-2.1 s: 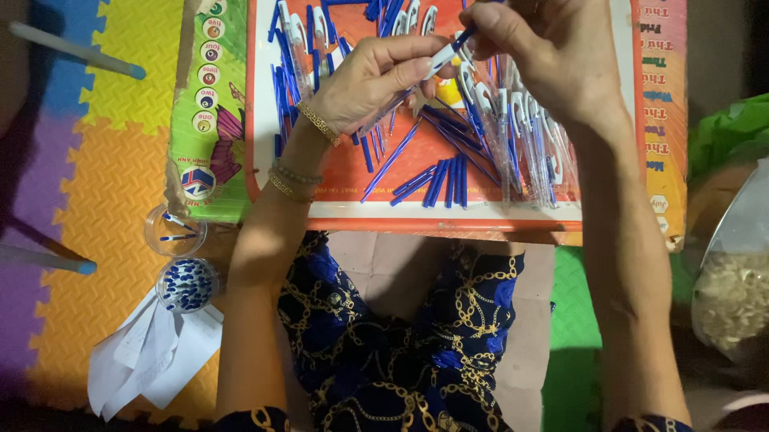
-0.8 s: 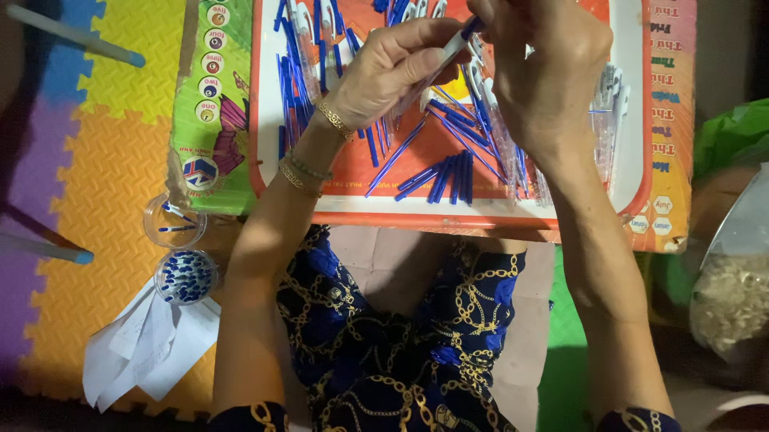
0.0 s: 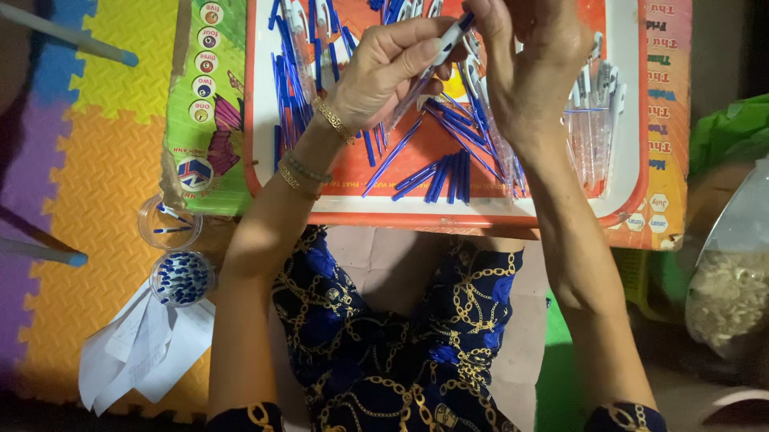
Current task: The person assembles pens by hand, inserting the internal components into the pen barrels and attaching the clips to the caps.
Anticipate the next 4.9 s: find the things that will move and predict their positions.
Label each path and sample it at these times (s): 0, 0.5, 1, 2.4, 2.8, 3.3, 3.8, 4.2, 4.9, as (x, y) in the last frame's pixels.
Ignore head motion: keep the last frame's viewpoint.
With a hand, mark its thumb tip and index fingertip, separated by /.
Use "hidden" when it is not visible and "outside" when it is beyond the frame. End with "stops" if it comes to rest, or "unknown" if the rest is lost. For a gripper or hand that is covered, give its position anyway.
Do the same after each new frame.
clear pen barrel with white clip: (428, 72) (421, 62) (439, 39) (410, 52) (418, 50) (414, 50) (418, 53) (421, 54) (406, 55)
short blue tube: (467, 20) outside hidden hidden hidden hidden hidden hidden hidden
left hand: (435, 47)/(458, 24) (430, 38)/(447, 10) (448, 10)/outside (420, 13)/outside (426, 23)/(444, 4) (420, 21)/(437, 3) (427, 26)/(443, 6) (429, 23)/(447, 26) (416, 15)/(427, 11)
right hand: outside/(501, 4) outside outside/(512, 1) outside outside outside outside outside/(466, 5) outside/(436, 11)

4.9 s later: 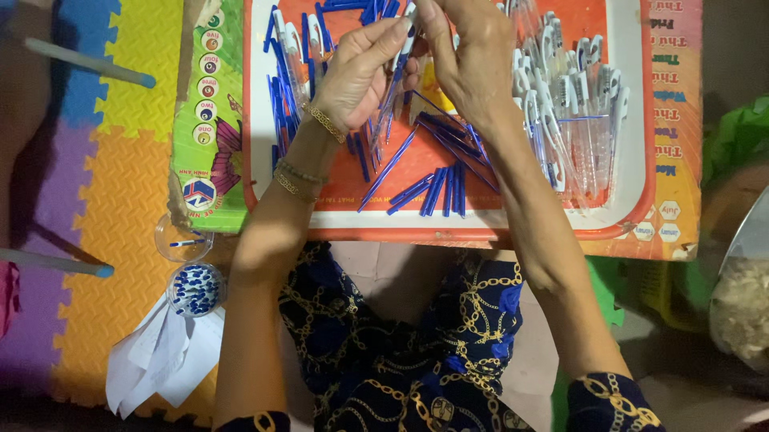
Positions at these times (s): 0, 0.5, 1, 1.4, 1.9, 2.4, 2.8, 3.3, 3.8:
left hand: (408, 30)/(420, 24) (403, 32)/(420, 18) (407, 33)/(421, 16) (408, 46)/(425, 28) (408, 46)/(427, 35) (398, 39)/(413, 27) (408, 46)/(422, 47) (411, 62)/(432, 44) (411, 62)/(430, 50)
right hand: (427, 3)/(424, 26) outside/(423, 9) outside/(411, 18) outside/(425, 20) outside/(437, 17) (419, 11)/(415, 24) outside/(430, 27) outside/(434, 19) outside/(435, 20)

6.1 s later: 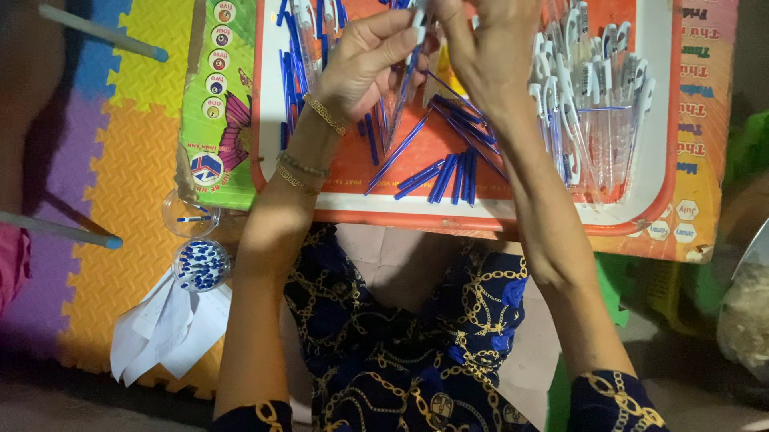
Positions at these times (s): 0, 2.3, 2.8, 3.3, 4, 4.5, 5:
clear pen barrel with white clip: (410, 62) (362, 77) (136, 133) (216, 207) hidden hidden hidden
thin blue ink refill: (452, 91) (452, 91) (452, 91) (452, 91) (456, 113) (410, 40) (405, 29)
left hand: (420, 37)/(433, 27) (345, 8)/outside (103, 110)/(42, 92) (186, 201)/(174, 191) (430, 86)/(432, 59) (419, 22)/(413, 23) (418, 22)/(410, 16)
right hand: outside/(447, 16) outside/(483, 28) (555, 51)/(545, 65) (469, 102)/(477, 102) (461, 81)/(461, 75) (459, 80)/(462, 84) (462, 81)/(468, 78)

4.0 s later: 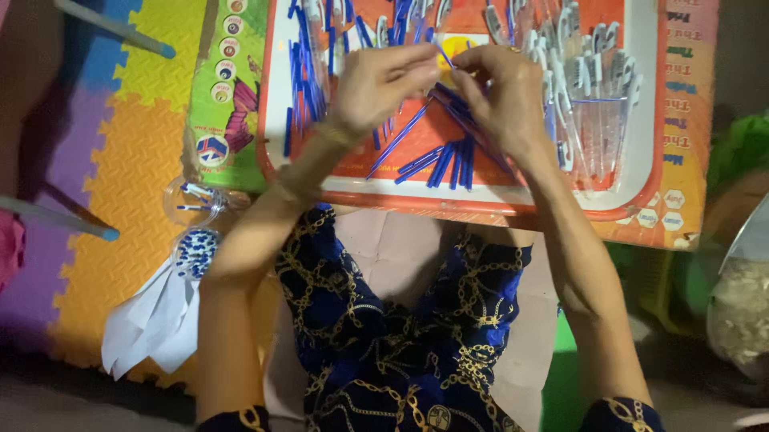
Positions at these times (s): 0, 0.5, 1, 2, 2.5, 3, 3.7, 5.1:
thin blue ink refill: (454, 67) outside outside outside outside (500, 0) outside hidden
clear pen barrel with white clip: hidden (436, 29) (436, 29) (436, 29) (436, 29) (438, 23) (471, 33) (475, 44)
left hand: (430, 69)/(432, 47) (420, 14)/(415, 15) (419, 14)/(412, 9) (452, 47)/(444, 50) (418, 35)/(415, 49) (434, 54)/(437, 37) (430, 58)/(437, 59) (451, 70)/(455, 59)
right hand: (458, 70)/(458, 64) (456, 74)/(459, 78) (459, 72)/(464, 70) (448, 68)/(455, 49) (469, 38)/(465, 50) (479, 32)/(483, 39) outside/(553, 1) outside

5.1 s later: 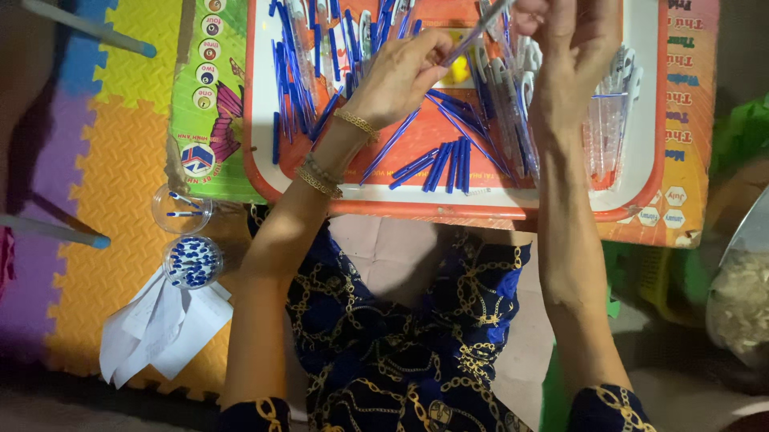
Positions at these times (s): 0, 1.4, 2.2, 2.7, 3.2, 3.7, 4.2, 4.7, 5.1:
clear pen barrel with white clip: (469, 40) (437, 18) (456, 47) (466, 49) (469, 51) (468, 52) stops
short blue tube: hidden (496, 39) outside outside outside outside outside outside hidden
left hand: (444, 67)/(447, 56) (442, 24)/outside (456, 56)/(469, 37) (452, 57)/(482, 26) (460, 63)/(489, 46) (460, 63)/(488, 36) (460, 57)/(488, 50) (464, 67)/(491, 46) (459, 56)/(488, 47)
right hand: outside (493, 41)/(489, 41) outside outside outside outside outside outside outside

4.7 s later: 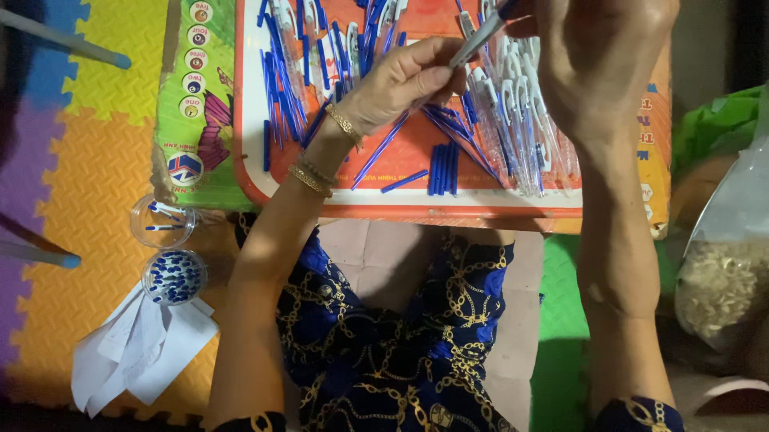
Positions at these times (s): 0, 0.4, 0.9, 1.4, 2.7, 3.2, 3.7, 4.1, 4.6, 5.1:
clear pen barrel with white clip: (452, 67) (448, 63) (430, 51) (423, 46) (424, 49) (425, 53) (426, 47) (428, 45) (423, 57) (431, 61)
short blue tube: (507, 8) hidden hidden hidden outside hidden hidden hidden hidden hidden
left hand: (450, 76)/(474, 58) (446, 66)/(471, 59) (432, 54)/(454, 37) (422, 53)/(446, 37) (422, 50)/(439, 58) (428, 55)/(443, 59) (425, 46)/(443, 44) (430, 41)/(444, 51) (429, 46)/(441, 54) (436, 61)/(454, 50)
right hand: outside/(524, 8) outside/(511, 6) outside outside outside unknown

